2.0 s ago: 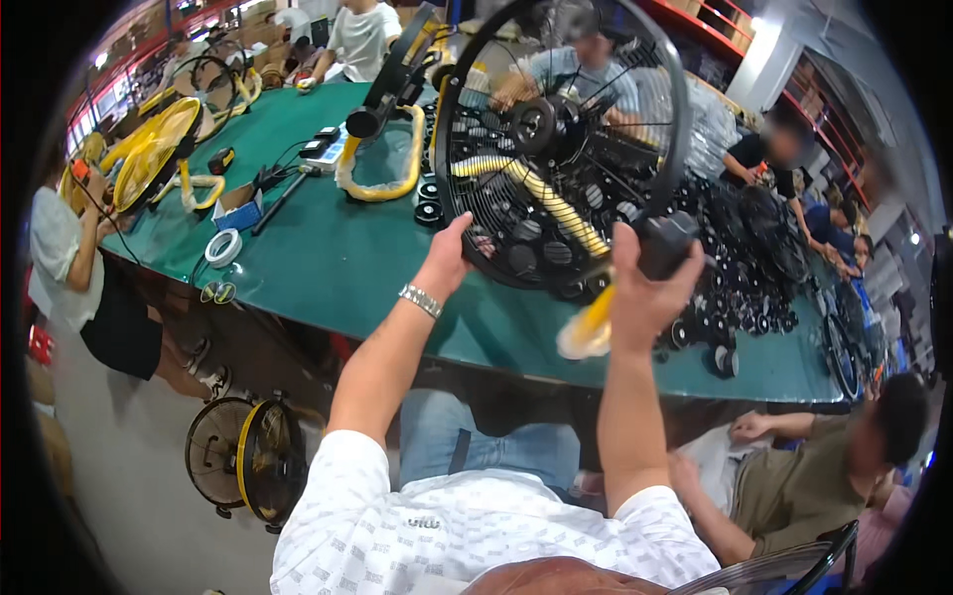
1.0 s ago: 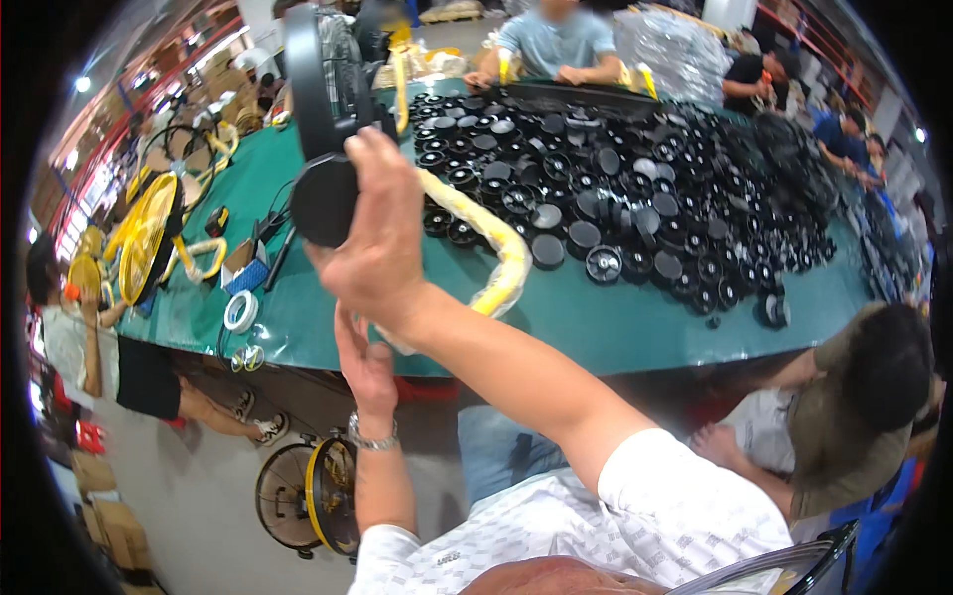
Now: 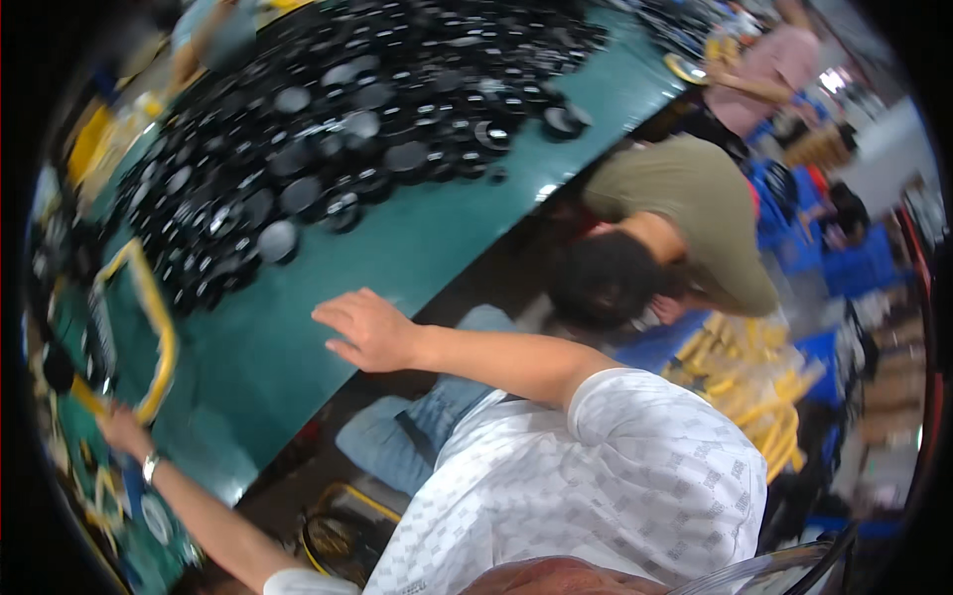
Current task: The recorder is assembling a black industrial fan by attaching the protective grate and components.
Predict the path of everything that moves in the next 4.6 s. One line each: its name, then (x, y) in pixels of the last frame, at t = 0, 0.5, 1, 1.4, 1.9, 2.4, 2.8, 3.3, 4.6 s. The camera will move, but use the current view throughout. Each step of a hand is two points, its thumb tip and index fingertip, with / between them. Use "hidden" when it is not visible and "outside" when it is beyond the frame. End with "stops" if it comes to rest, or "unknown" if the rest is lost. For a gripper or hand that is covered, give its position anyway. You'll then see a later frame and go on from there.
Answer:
assembled black fan on yellow stand: (86, 335) (82, 297) (75, 283) (74, 262) stops
left hand: (109, 408)/(108, 399) (110, 351)/(108, 356) (124, 354)/(122, 376) (212, 335)/(183, 316) (328, 316)/(308, 289) (346, 330)/(322, 302) (383, 348)/(371, 301) (394, 376)/(376, 337) (396, 308)/(377, 276)
right hand: (335, 349)/(316, 317) (364, 342)/(350, 329) (354, 342)/(350, 335) (348, 348)/(351, 340) (350, 352)/(347, 346) (399, 389)/(390, 386) (465, 308)/(463, 306) (526, 219)/(513, 209) (663, 363)/(670, 356)

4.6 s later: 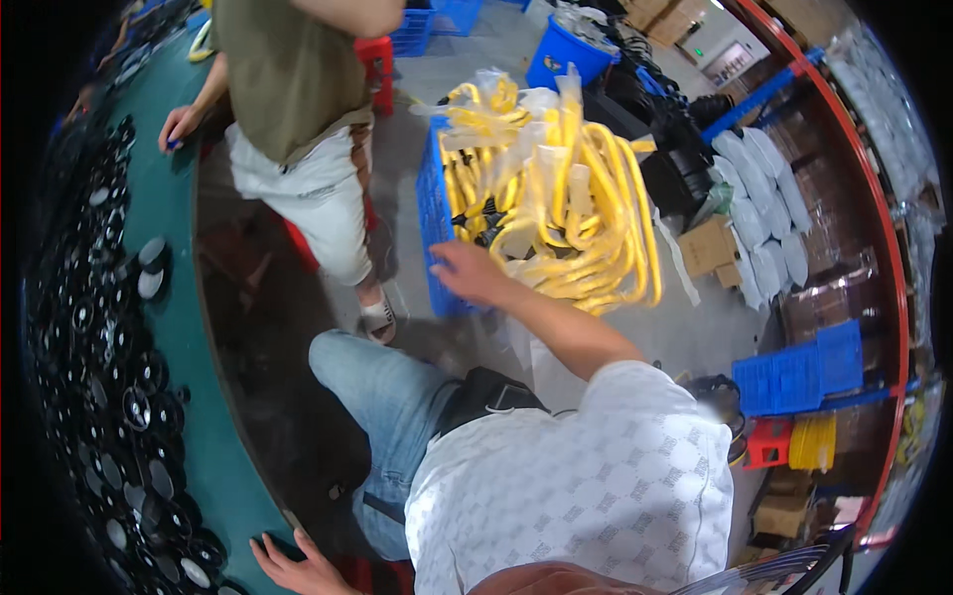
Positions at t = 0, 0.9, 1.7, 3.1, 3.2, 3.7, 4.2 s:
yellow tubular fan stand: hidden (664, 125) (513, 106) (223, 587) (222, 576) (227, 588) outside
left hand: (290, 532)/(261, 537) (361, 459)/(333, 441) (385, 452)/(307, 438) outside outside outside unknown
right hand: (436, 269)/(434, 254) (662, 132)/(671, 138) (666, 187)/(658, 170) (179, 421)/(164, 403) (214, 425)/(200, 410) (147, 429)/(127, 410) (220, 399)/(213, 387)

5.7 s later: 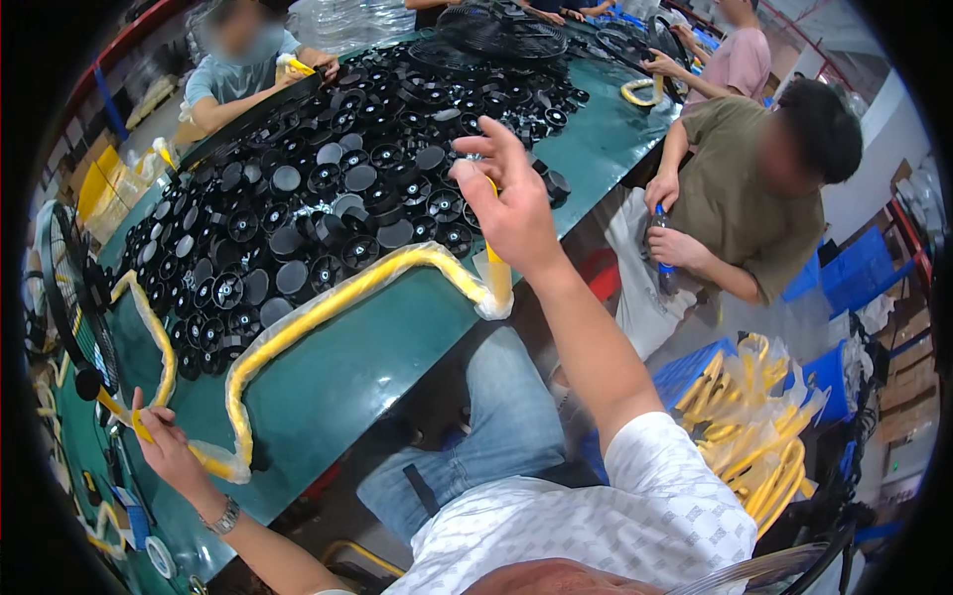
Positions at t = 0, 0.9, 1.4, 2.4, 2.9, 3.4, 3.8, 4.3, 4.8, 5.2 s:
yellow tubular fan stand: (340, 300) (326, 355) (334, 390) (344, 397) (359, 378) (344, 299) (340, 283) (352, 282) (325, 302) (325, 302)
black fan grate with motor: (488, 39) (488, 39) (498, 22) (555, 5) outside (269, 76) (265, 273) (273, 338) (269, 344) (241, 342)
left hand: (143, 409)/(140, 388) (142, 442)/(147, 437) (159, 465)/(171, 473) (164, 467)/(169, 469) (182, 483)/(188, 477) (160, 415)/(160, 393) (171, 410)/(167, 380) (174, 581)/(101, 456) outside/(114, 490) (152, 579)/(100, 493)
right hand: (461, 180)/(482, 136) (526, 93)/(529, 98) (537, 60)/(550, 51) outside/(591, 6) outside unknown

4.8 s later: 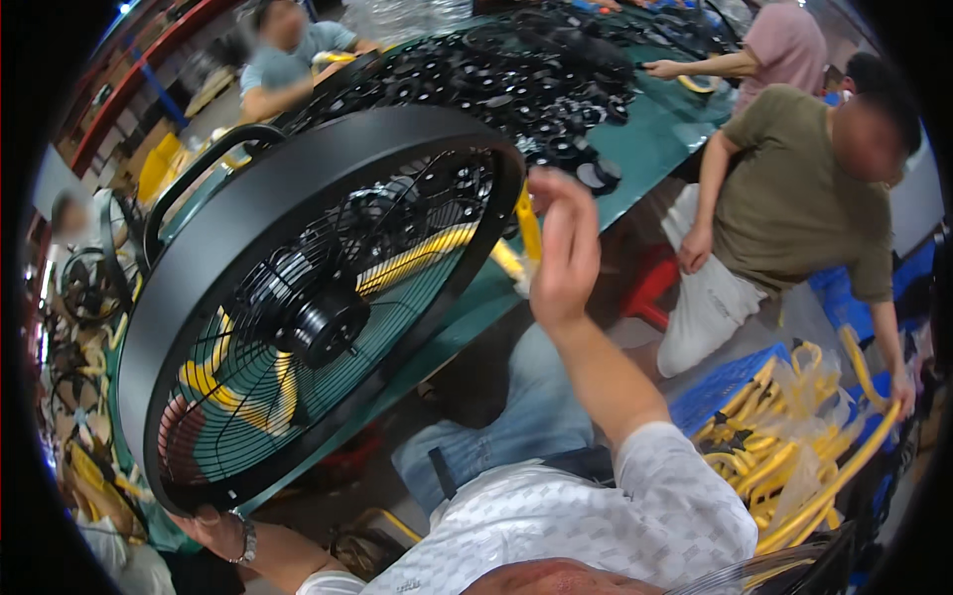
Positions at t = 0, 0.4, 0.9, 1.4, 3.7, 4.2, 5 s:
yellow tubular fan stand: (390, 268) (390, 268) (390, 268) (390, 279) (387, 295) stops
black fan grate with motor: (320, 312) (294, 309) (340, 341) (386, 333) (373, 319) stops
left hand: (206, 522)/(150, 423) (165, 498)/(136, 424) (115, 375)/(133, 334) (248, 418)/(260, 401) (262, 466)/(260, 446) (262, 469)/(263, 445) (274, 452)/(251, 456)
right hand: (541, 207)/(540, 179) (439, 278)/(433, 263) (540, 342)/(498, 301) (529, 343)/(512, 320) (524, 152)/(522, 142) (527, 157)/(524, 148) (539, 146)/(535, 142)

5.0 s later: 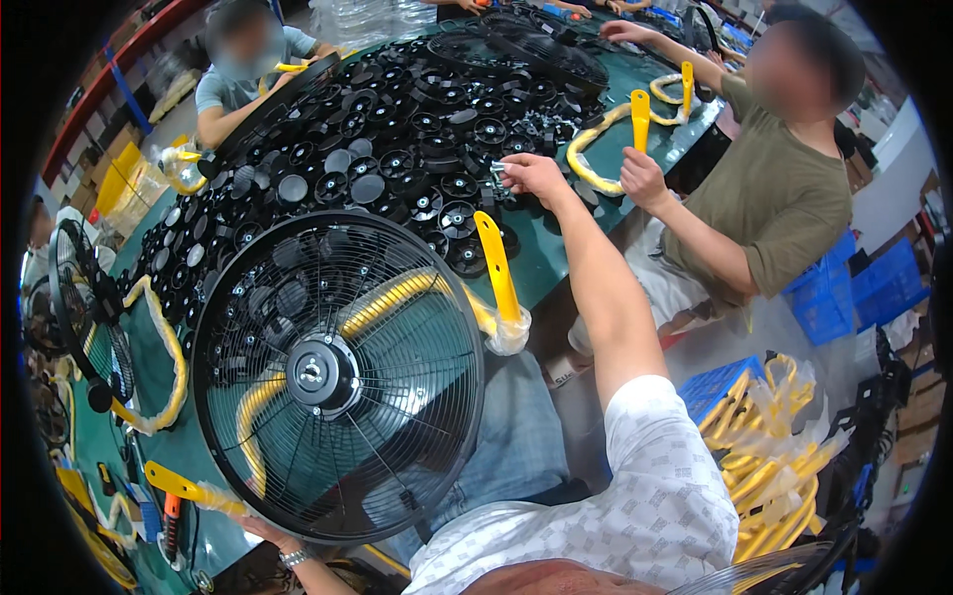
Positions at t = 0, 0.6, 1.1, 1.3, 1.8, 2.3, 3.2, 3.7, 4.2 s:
small silver bolts: (500, 168) (536, 164) (516, 180) (509, 186) (500, 168) hidden hidden (361, 412) (349, 439)
left hand: (245, 501)/(223, 505) (236, 507)/(219, 500) (242, 502)/(220, 501) (243, 496)/(221, 503) (246, 504)/(227, 500) (242, 502)/(251, 483) (216, 541)/(209, 522) (360, 468)/(343, 444) (301, 516)/(291, 490)
right hand: (506, 167)/(501, 162) (538, 156)/(529, 150) (508, 213)/(514, 198) (504, 197)/(514, 186) (492, 188)/(496, 177) (503, 180)/(514, 170) (360, 434)/(348, 419) (383, 409)/(370, 398) (361, 429)/(355, 421)

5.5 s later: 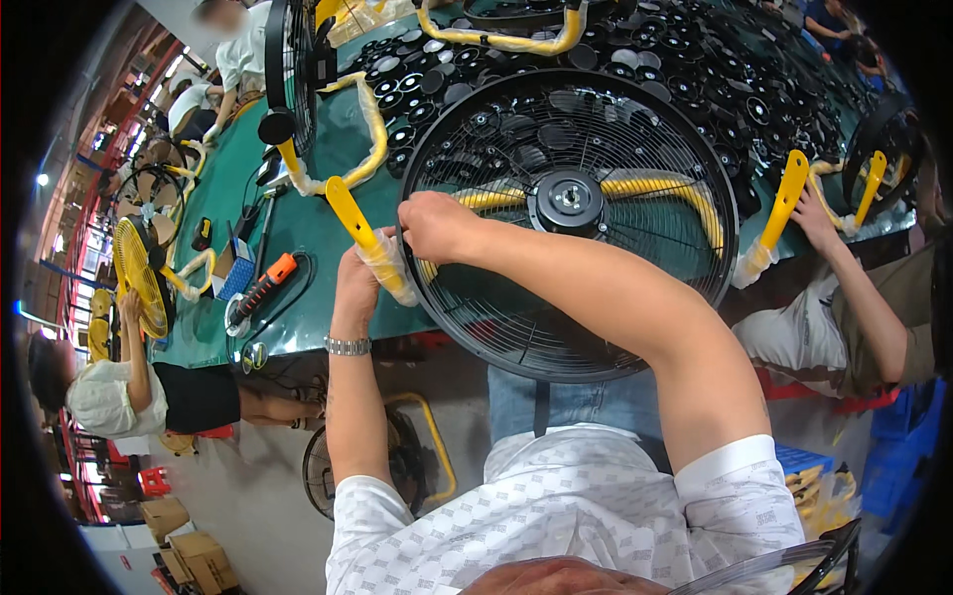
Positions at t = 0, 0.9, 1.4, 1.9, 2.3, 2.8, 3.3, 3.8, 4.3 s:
left hand: (392, 240)/(396, 232) (368, 225)/(376, 224) (384, 230)/(387, 227) (387, 228)/(389, 230) (383, 228)/(386, 232) (369, 228)/(378, 224) (388, 229)/(385, 217) (388, 223)/(392, 220) (309, 238)/(322, 226)
right hand: (410, 238)/(414, 231) (408, 228)/(402, 216) (410, 230)/(398, 215) (409, 232)/(394, 216) (407, 231)/(396, 213) (405, 226)/(399, 211) (407, 223)/(403, 209) (407, 221)/(403, 205) (510, 190)/(495, 169)

